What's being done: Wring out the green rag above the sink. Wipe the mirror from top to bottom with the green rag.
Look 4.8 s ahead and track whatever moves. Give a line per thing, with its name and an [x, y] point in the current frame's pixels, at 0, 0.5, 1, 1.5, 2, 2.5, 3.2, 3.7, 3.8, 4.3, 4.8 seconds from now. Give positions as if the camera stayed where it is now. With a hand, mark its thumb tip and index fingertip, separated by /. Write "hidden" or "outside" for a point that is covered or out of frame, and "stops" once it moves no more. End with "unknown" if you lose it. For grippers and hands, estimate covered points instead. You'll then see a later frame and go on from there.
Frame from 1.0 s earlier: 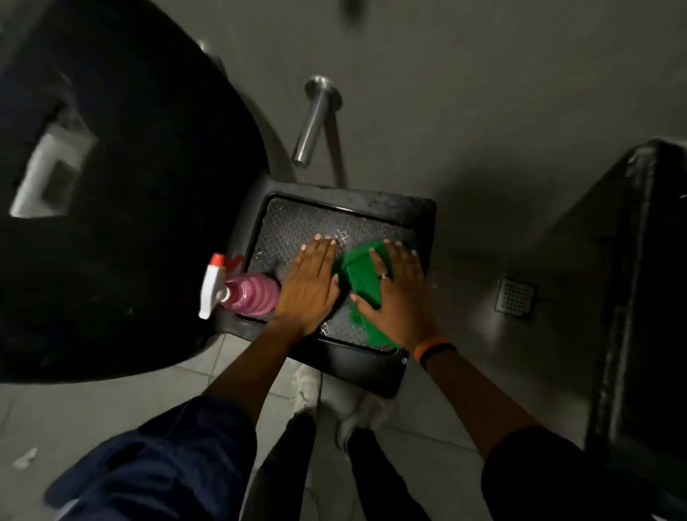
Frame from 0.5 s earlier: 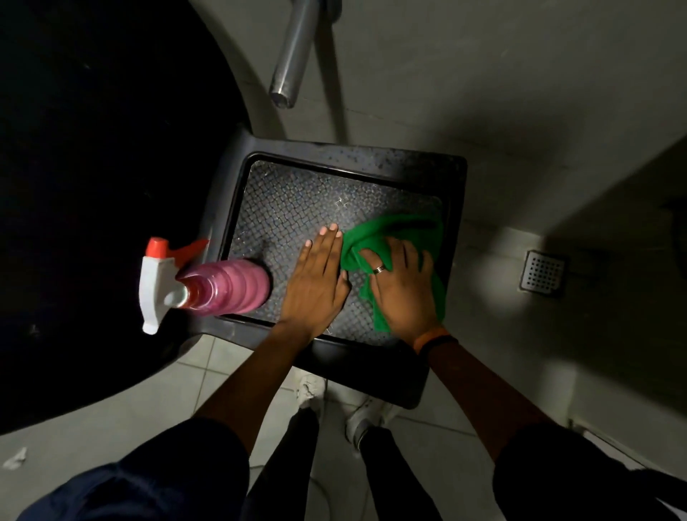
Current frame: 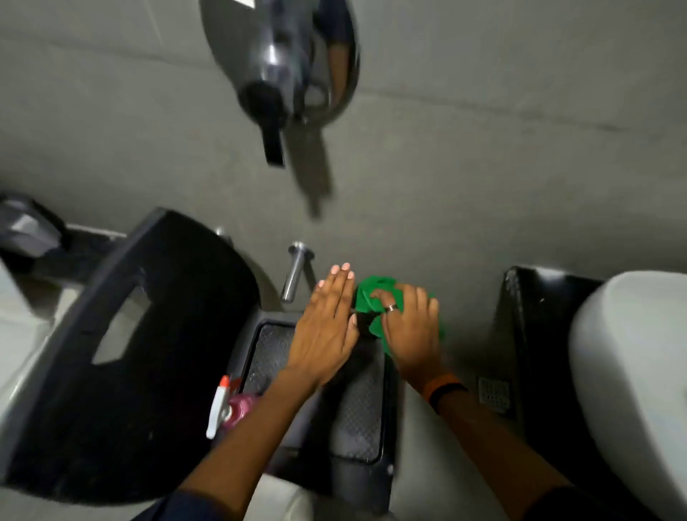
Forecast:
green rag: [389, 308] hidden hidden hidden hidden hidden hidden hidden hidden outside outside

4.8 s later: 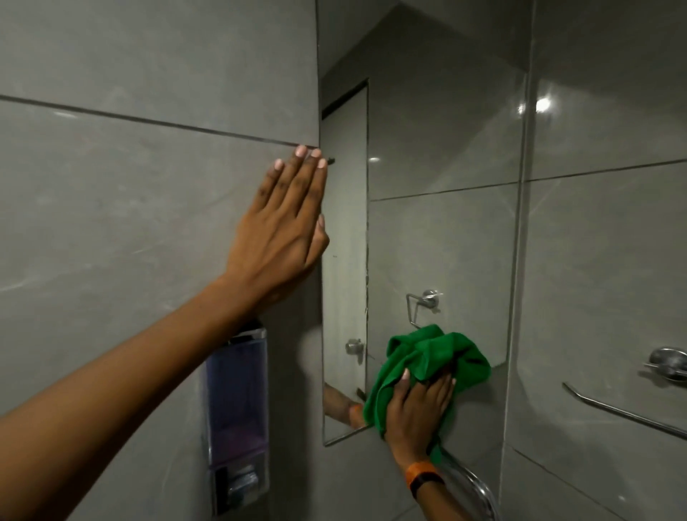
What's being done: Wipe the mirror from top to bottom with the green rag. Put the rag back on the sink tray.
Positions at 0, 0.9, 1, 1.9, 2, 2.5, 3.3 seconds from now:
green rag: [425, 374] [378, 277] [379, 231] outside outside outside outside
left hand: [323, 215]/[316, 155] [295, 212]/[292, 154] [292, 198]/[288, 139] [208, 53]/outside [174, 45]/outside outside outside
right hand: [410, 370]/[430, 371] [342, 259]/[381, 246] [339, 215]/[378, 202] outside outside outside outside

